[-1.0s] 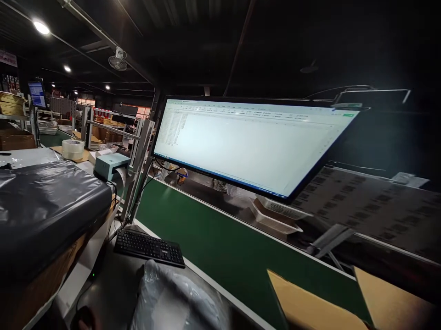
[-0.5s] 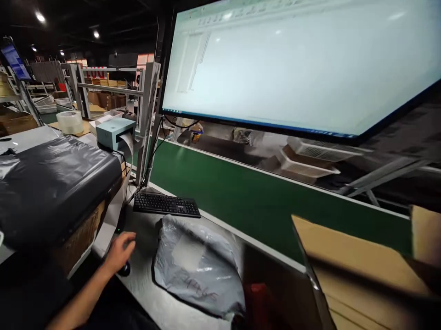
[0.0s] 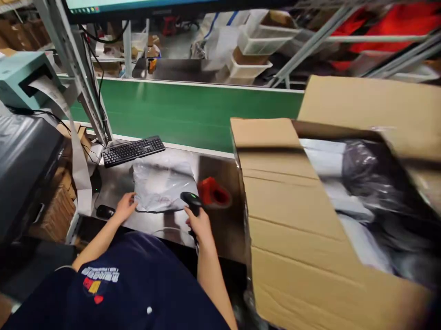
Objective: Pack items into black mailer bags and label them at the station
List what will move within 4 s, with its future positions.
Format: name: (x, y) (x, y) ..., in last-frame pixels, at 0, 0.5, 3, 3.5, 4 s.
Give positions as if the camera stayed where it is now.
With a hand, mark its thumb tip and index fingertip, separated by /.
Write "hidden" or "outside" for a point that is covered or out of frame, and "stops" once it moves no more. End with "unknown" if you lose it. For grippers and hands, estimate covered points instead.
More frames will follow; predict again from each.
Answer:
light gray plastic parcel: (164, 183) (164, 183) hidden hidden (170, 231)
black handheld barcode scanner: (192, 201) (176, 175) hidden hidden (211, 221)
black mailer bag: (24, 160) (24, 160) (51, 157) (127, 169) (171, 176)
left hand: (133, 199)/(135, 192) (144, 225)/(148, 221) (147, 136)/(137, 145) unknown
right hand: (188, 207)/(190, 211) (168, 178)/(170, 183) unknown

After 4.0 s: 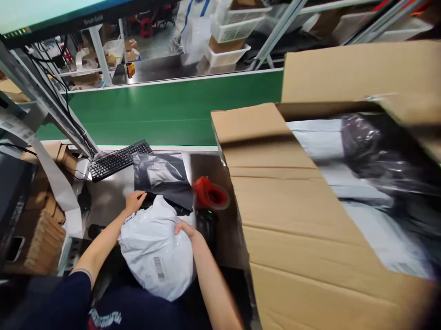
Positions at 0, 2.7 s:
light gray plastic parcel: (158, 247) (155, 235)
left hand: (144, 193)/(146, 194) (129, 192)/(130, 195)
right hand: (177, 230)/(167, 221) (132, 213)/(129, 203)

